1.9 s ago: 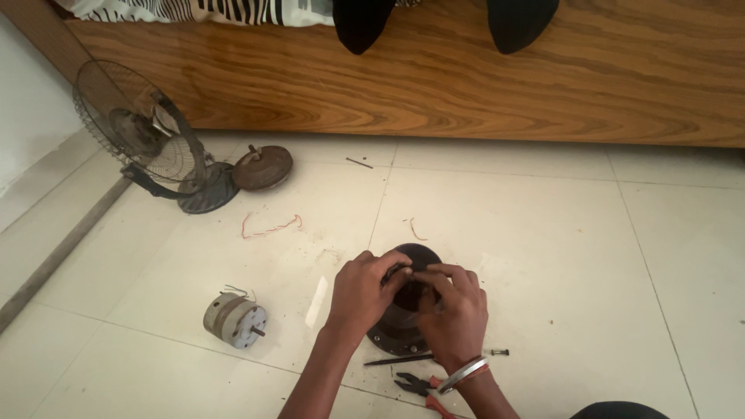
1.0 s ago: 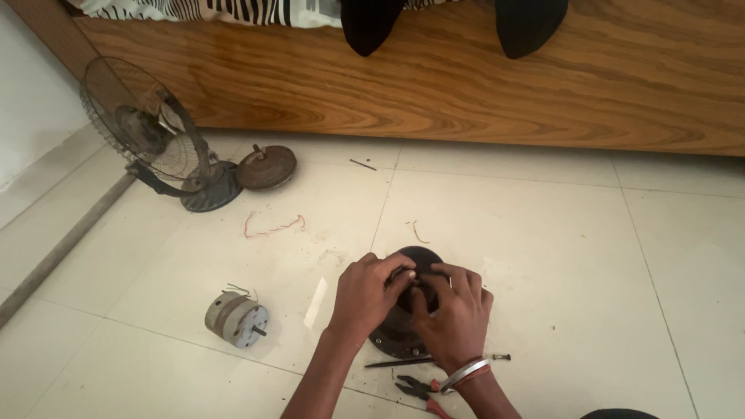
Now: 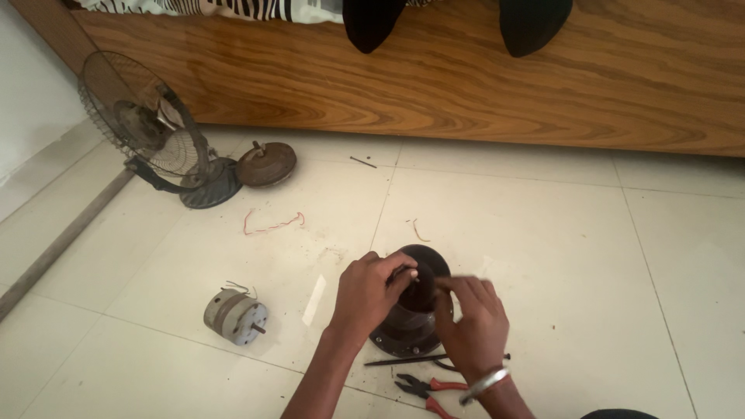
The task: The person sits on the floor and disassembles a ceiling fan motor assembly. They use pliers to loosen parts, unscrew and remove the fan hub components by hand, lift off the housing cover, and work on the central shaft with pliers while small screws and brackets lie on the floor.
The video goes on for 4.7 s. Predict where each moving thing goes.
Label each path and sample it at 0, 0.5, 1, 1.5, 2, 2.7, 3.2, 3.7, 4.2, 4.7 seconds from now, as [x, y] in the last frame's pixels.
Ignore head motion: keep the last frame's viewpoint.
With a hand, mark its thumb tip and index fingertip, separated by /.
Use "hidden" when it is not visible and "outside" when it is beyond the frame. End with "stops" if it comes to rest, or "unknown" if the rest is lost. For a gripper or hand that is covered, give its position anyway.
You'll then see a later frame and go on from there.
metal clamp bracket: hidden hidden [426, 269] [427, 274] [426, 277] [480, 319] hidden hidden hidden hidden
metal clamp bracket with bolt: hidden hidden [416, 267] [416, 269] [416, 270] [414, 264] [399, 259] [386, 253] [387, 256] [397, 261]
left hand: [413, 274]/[412, 264] [414, 269]/[415, 263] [410, 273]/[415, 258] [409, 274]/[416, 254] [410, 276]/[416, 258] [404, 267]/[409, 254] [391, 257]/[388, 253] [381, 258]/[378, 248] [379, 252]/[377, 252] [390, 260]/[388, 256]
right hand: [440, 294]/[439, 285] [428, 294]/[433, 268] [426, 280]/[431, 270] [435, 280]/[435, 272] [440, 280]/[436, 272] [494, 320]/[489, 307] [470, 349]/[457, 348] [465, 358]/[454, 359] [459, 350]/[451, 355] [474, 336]/[473, 347]

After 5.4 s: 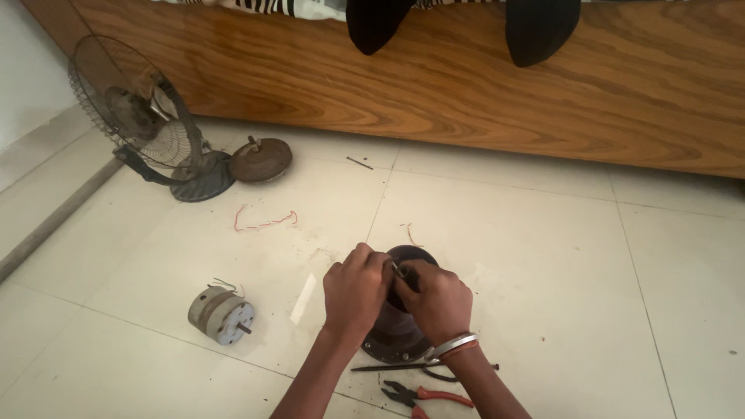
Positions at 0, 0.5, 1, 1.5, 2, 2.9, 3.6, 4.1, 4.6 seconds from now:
dark grey canopy cup: [410, 265] [410, 265] [410, 265] [410, 265] [407, 283] [399, 266] [391, 260] [397, 263] [408, 267]
metal clamp bracket with bolt: [391, 267] [388, 258] [422, 293] [447, 319] [465, 338] stops
left hand: [388, 262]/[383, 263] [377, 253]/[373, 253] [434, 385]/[428, 367] [423, 341]/[359, 275] [419, 324]/[373, 259] [405, 302]/[363, 235] [395, 292]/[351, 227] [399, 296]/[358, 229] [418, 305]/[358, 228]
right hand: [399, 276]/[404, 269] [393, 278]/[402, 269] [448, 350]/[427, 349] [461, 351]/[474, 334] [457, 365]/[467, 333] [441, 368]/[460, 339] [438, 366]/[455, 337] [428, 364]/[449, 331] [378, 292]/[379, 275]

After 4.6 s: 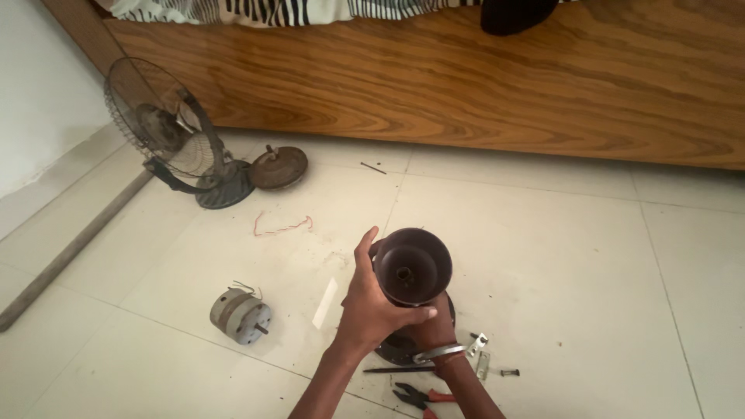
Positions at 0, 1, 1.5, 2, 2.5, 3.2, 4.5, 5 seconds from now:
dark grey canopy cup: [413, 268] [407, 265] [409, 264] [415, 268] [422, 274] [421, 282] [590, 337] [543, 327]
left hand: [435, 309]/[374, 232] [440, 289]/[385, 252] [444, 288]/[381, 257] [444, 290]/[386, 255] [439, 295]/[389, 258] [441, 303]/[389, 269] [433, 280]/[429, 274] [433, 282]/[429, 276]
right hand: [396, 296]/[397, 279] [400, 303]/[408, 291] [406, 298]/[417, 284] [415, 300]/[420, 297] [408, 300]/[411, 286] [416, 310]/[422, 307] [487, 360]/[490, 337] [555, 346]/[573, 315]

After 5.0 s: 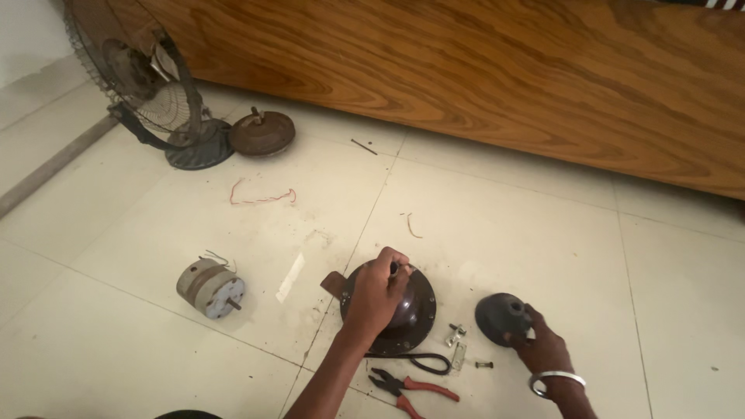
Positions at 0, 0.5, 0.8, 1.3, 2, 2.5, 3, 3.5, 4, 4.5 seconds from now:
glossy dark brown canopy cup: [403, 305] [403, 305] [403, 305] [403, 305] [396, 297] [398, 279] [394, 274] [395, 277] [388, 278] [392, 284]
small metal nut: hidden hidden hidden [500, 349] [483, 354] stops
left hand: [407, 268]/[404, 262] [405, 267]/[400, 261] [407, 265]/[404, 259] [414, 268]/[407, 254] [405, 323]/[381, 259] [406, 308]/[383, 249] [401, 307]/[377, 243] [405, 311]/[380, 246] [400, 321]/[356, 253] [406, 303]/[399, 280]
right hand: [510, 337]/[530, 310] [542, 385]/[563, 380] [526, 371]/[536, 371] [492, 344]/[494, 338] [437, 377]/[438, 368] [435, 373]/[437, 365] [436, 370]/[438, 363] [427, 367]/[437, 350] [369, 289]/[386, 245] [377, 291]/[390, 258]

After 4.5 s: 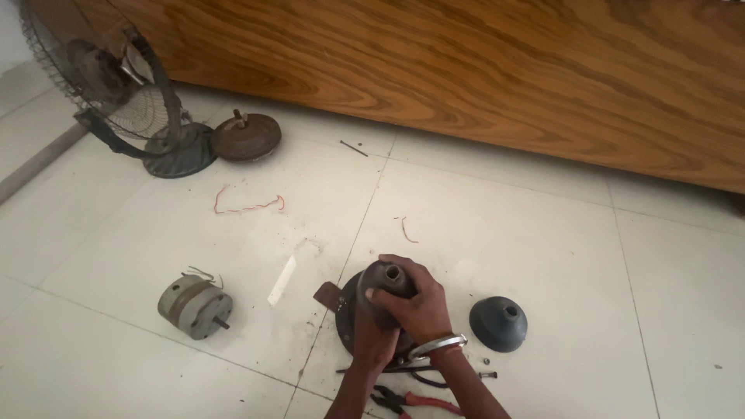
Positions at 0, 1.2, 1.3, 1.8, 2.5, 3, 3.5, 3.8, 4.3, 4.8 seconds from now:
glossy dark brown canopy cup: [387, 287] [392, 294] [396, 293] [416, 266] [518, 320] [494, 317] [492, 316] [486, 316] stops
fan motor with metal shaft: [353, 319] [353, 319] [353, 319] [353, 319] [353, 319] [353, 319] [353, 319] [383, 306] [381, 305] [375, 301]
left hand: [401, 305]/[393, 282] [401, 315]/[396, 300] [400, 311]/[399, 299] [399, 302]/[391, 292] [392, 294]/[390, 295] [390, 294]/[389, 294] [390, 291]/[389, 293] [391, 301]/[371, 264] [397, 258]/[389, 236] [364, 263]/[375, 259]
right hand: [371, 295]/[383, 260] [372, 307]/[388, 270] [380, 303]/[393, 271] [385, 280]/[408, 243] [495, 307]/[539, 310] [475, 307]/[518, 299] [474, 309]/[516, 298] [463, 332]/[502, 308] [386, 386]/[407, 369] [371, 374]/[376, 382]

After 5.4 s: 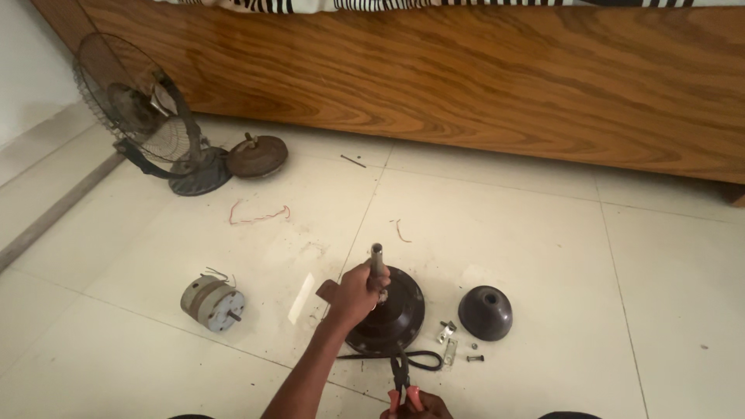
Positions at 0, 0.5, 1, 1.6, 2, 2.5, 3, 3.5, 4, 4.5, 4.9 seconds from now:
red-handled pliers: [403, 385] [393, 344] [386, 338] [383, 330] [383, 328] [386, 332] [402, 337] [389, 339] [384, 336] [388, 331] [390, 330]
left hand: [389, 277]/[388, 275] [372, 288]/[383, 285] [369, 294]/[379, 290] [367, 296]/[377, 292] [375, 291]/[381, 288] [373, 290]/[383, 285] [372, 290]/[382, 288] [372, 291]/[380, 291] [371, 292]/[379, 292] [378, 292]/[383, 292] [379, 293]/[384, 293]
right hand: [412, 379]/[396, 388] [391, 368]/[387, 359] [378, 365]/[378, 361] [382, 355]/[372, 352] [386, 355]/[373, 347] [382, 341]/[391, 346] [397, 361]/[391, 352] [391, 368]/[370, 368] [383, 373]/[367, 370] [394, 370]/[374, 366] [406, 367]/[378, 354]

